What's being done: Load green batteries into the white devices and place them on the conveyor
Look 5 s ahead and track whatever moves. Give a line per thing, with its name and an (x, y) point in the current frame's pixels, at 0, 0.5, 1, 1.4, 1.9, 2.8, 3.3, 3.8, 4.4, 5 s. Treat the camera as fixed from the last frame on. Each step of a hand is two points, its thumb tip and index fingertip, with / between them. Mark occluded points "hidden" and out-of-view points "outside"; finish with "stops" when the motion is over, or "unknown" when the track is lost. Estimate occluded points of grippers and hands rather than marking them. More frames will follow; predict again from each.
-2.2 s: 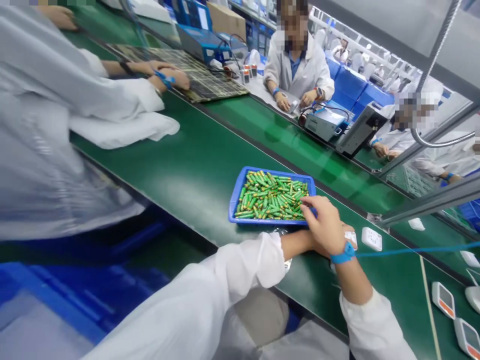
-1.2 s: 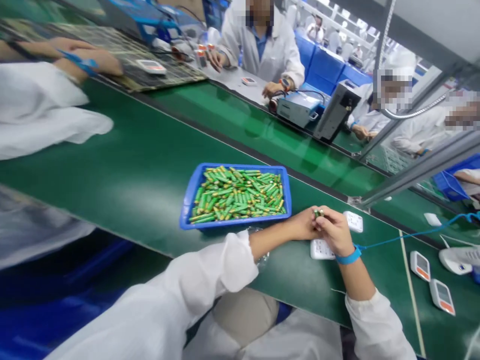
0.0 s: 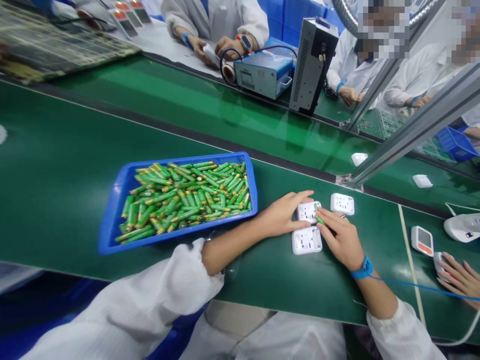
white device: (308, 211) (311, 215) (312, 215) (311, 215) (311, 215) (385, 225) (426, 249) (426, 249) hidden hidden
white device: (360, 159) (360, 159) (360, 159) (360, 159) (360, 159) (360, 159) (360, 159) (315, 142) (338, 200) (313, 213)
white device: (422, 181) (422, 181) (422, 181) (422, 181) (422, 181) (422, 181) (422, 181) (379, 163) (395, 190) (354, 239)
left hand: (309, 225)/(315, 194) (309, 227)/(316, 200) (310, 227)/(317, 202) (310, 226)/(316, 203) (308, 226)/(315, 202) (303, 212)/(313, 197) (307, 222)/(317, 208) (298, 153)/(302, 139) (306, 200)/(317, 187) (300, 211)/(307, 198)
right hand: (319, 225)/(312, 215) (325, 221)/(318, 210) (328, 216)/(322, 212) (324, 213)/(316, 206) (328, 223)/(315, 209) (384, 237)/(387, 221) (395, 223)/(405, 212) (359, 166)/(369, 162) (369, 187)/(383, 178) (341, 236)/(348, 218)

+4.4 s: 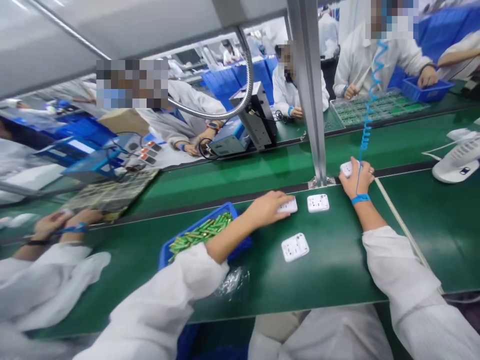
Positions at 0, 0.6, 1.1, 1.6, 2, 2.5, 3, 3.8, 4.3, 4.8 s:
white device: (287, 205) (265, 228) (225, 234) (232, 230) (225, 233) (195, 243) (214, 229) (234, 223) (233, 224) (243, 222)
white device: (347, 169) (327, 227) (285, 226) (280, 231) stops
green batteries: hidden hidden hidden hidden (210, 234) (277, 203) (296, 209) (287, 211) stops
left hand: (287, 213)/(294, 197) (287, 223)/(289, 210) (292, 226)/(288, 205) (297, 220)/(294, 204) (296, 221)/(296, 206) (285, 217)/(284, 205) (280, 220)/(284, 209) stops
right hand: (342, 173)/(351, 159) (330, 229)/(330, 210) (292, 228)/(292, 215) (212, 239)/(206, 231) (212, 238)/(204, 237) (274, 210)/(277, 202) (289, 213)/(291, 209) (297, 217)/(286, 216) stops

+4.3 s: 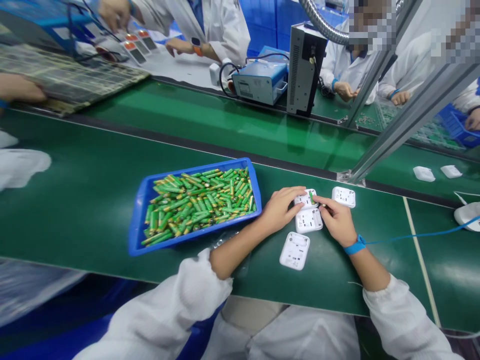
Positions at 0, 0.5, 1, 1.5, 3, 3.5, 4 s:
white device: (305, 198) (308, 198) (305, 198) (298, 198) outside outside outside
white device: (424, 173) (424, 173) (424, 173) (424, 173) (424, 173) (387, 163) (386, 162)
left hand: (301, 204)/(308, 195) (302, 203)/(307, 194) (302, 204)/(305, 193) (305, 205)/(307, 193) (308, 216)/(315, 210) (307, 217)/(314, 212) (308, 224)/(317, 213)
right hand: (321, 208)/(311, 199) (323, 209)/(308, 200) (320, 199)/(317, 195) (318, 194)/(308, 189) (427, 242)/(426, 226) (376, 168)/(383, 160) (374, 166)/(380, 162)

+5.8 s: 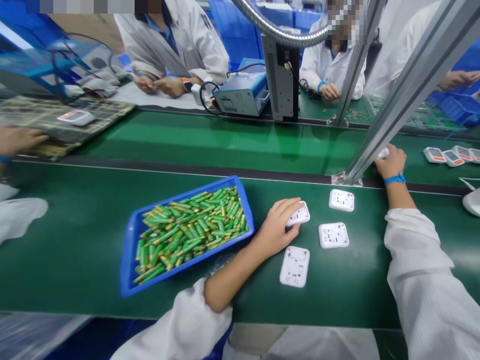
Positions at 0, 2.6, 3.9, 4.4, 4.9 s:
green batteries: hidden (261, 204) (310, 201) stops
left hand: (294, 223)/(305, 207) (303, 211)/(308, 201) (296, 214)/(297, 215) stops

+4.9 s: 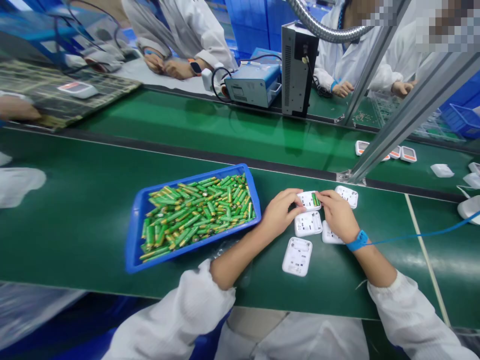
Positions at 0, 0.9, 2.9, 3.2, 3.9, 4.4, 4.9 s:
white device: (309, 200) (310, 199) (439, 233) stops
green batteries: hidden hidden hidden (201, 194) (251, 185) (316, 215) (312, 216)
left hand: (302, 207)/(300, 208) (306, 209)/(309, 202) unknown
right hand: (324, 202)/(310, 194) (315, 207)/(314, 194) (217, 210)/(223, 208) (207, 199)/(202, 198) (244, 195)/(247, 187) (316, 218)/(315, 216) (320, 221)/(307, 221)

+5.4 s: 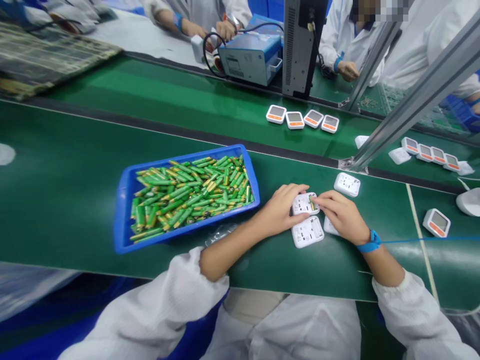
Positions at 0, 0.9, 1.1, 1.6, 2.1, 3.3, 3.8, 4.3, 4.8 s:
white device: (305, 204) (307, 205) (307, 205) (312, 204) (335, 195) (428, 229) (442, 222) stops
white device: (362, 142) (362, 142) (362, 142) (362, 142) (362, 142) (314, 134) (337, 143) (329, 147) (315, 198)
white device: (465, 169) (465, 169) (465, 169) (465, 169) (465, 169) (465, 169) (413, 155) (417, 160) (402, 206)
left hand: (308, 215)/(311, 190) (307, 216)/(309, 190) (307, 216)/(310, 191) (309, 215)/(315, 191) (305, 206)/(313, 183) (315, 141)/(315, 129) (334, 152)/(333, 139) (320, 156)/(327, 138) (304, 207)/(311, 184)
right hand: (322, 207)/(309, 202) (319, 202)/(314, 200) (324, 208)/(310, 201) (314, 212)/(316, 191) (335, 208)/(335, 197) (428, 245)/(420, 230) (395, 164)/(410, 155) (396, 164)/(413, 158) (377, 204)/(386, 191)

